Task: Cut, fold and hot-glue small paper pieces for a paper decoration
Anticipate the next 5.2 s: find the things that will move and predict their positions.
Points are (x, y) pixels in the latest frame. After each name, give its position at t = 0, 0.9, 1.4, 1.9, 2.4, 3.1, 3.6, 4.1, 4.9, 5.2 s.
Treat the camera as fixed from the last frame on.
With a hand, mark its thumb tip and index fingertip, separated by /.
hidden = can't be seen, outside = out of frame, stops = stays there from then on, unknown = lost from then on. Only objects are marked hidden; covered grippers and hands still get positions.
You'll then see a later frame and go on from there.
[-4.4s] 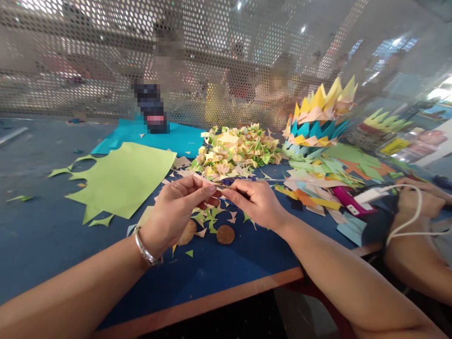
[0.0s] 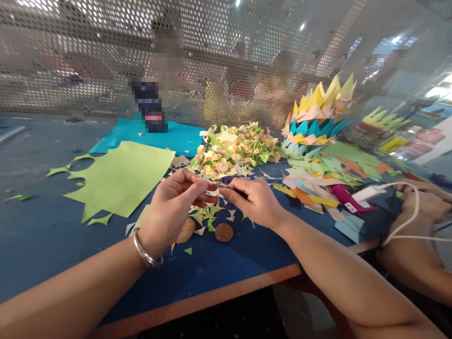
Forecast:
small peach paper piece: (207, 184) (208, 184) (203, 180) (199, 176) (205, 180) (209, 183) (195, 174) (207, 185) (204, 181) (206, 180)
left hand: (210, 182)/(202, 186) (212, 182)/(206, 187) (206, 178)/(199, 182) (200, 174)/(196, 179) (209, 179)/(204, 185) (213, 183)/(209, 188) (199, 173)/(190, 181) (212, 182)/(203, 188) (212, 184)/(205, 185) (215, 185)/(204, 186)
right hand: (219, 193)/(234, 204) (220, 192)/(234, 204) (219, 192)/(236, 203) (221, 191)/(238, 202) (219, 193)/(234, 204) (219, 193)/(234, 204) (219, 191)/(235, 200) (217, 195)/(227, 197) stops

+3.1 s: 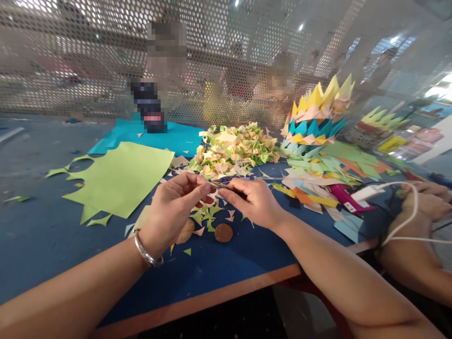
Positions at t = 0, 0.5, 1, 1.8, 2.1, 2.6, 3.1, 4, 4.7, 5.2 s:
small peach paper piece: (208, 184) (195, 175) (206, 185) (204, 182) (205, 181) (207, 184) (206, 181) (208, 182) (209, 184) (207, 186)
left hand: (213, 184)/(208, 189) (198, 174)/(189, 182) (211, 183)/(203, 189) (211, 185)/(204, 185) (214, 186)/(203, 186) (217, 188)/(204, 186) (208, 180)/(196, 181) (213, 182)/(199, 182) (218, 187)/(202, 184) (219, 190)/(203, 183)
right hand: (218, 194)/(234, 204) (218, 192)/(234, 200) (217, 195)/(226, 198) (221, 196)/(223, 198) (219, 196)/(225, 198) (222, 190)/(229, 194) (219, 192)/(232, 198) (216, 194)/(229, 204) stops

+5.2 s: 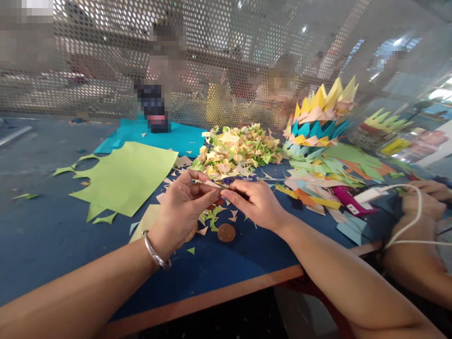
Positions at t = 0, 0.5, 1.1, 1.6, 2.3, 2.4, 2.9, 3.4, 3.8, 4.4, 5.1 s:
left hand: (224, 190)/(208, 183) (219, 185)/(210, 185) (218, 183)/(209, 185) (217, 183)/(210, 186) (212, 180)/(207, 179) (213, 181)/(208, 182) (215, 182)/(211, 187) (217, 182)/(212, 188) stops

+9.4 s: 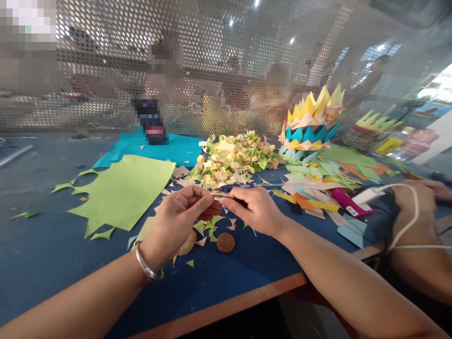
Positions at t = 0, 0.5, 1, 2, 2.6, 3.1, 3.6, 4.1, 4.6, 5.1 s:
small dark metal snips: (230, 197) (230, 198) (228, 199) (228, 197) (230, 198) (230, 202) (232, 192) (238, 200) hidden hidden
small peach paper piece: (215, 196) (215, 196) (213, 197) (215, 197) (215, 201) (216, 205) (210, 202) (208, 205) (206, 200) (208, 201)
left hand: (218, 196)/(212, 203) (216, 196)/(213, 202) (216, 197)/(212, 203) (220, 199)/(215, 205) (217, 200)/(212, 204) (219, 204)/(214, 209) (213, 198)/(206, 204) (211, 200)/(204, 206) (207, 195)/(201, 201) (214, 198)/(202, 197)
right hand: (221, 202)/(237, 213) (220, 202)/(238, 211) (219, 201)/(238, 212) (219, 202)/(236, 212) (218, 205)/(234, 213) (218, 206)/(236, 215) (223, 198)/(245, 207) (229, 207)/(247, 209) (225, 225)/(240, 224) (225, 222)/(237, 225)

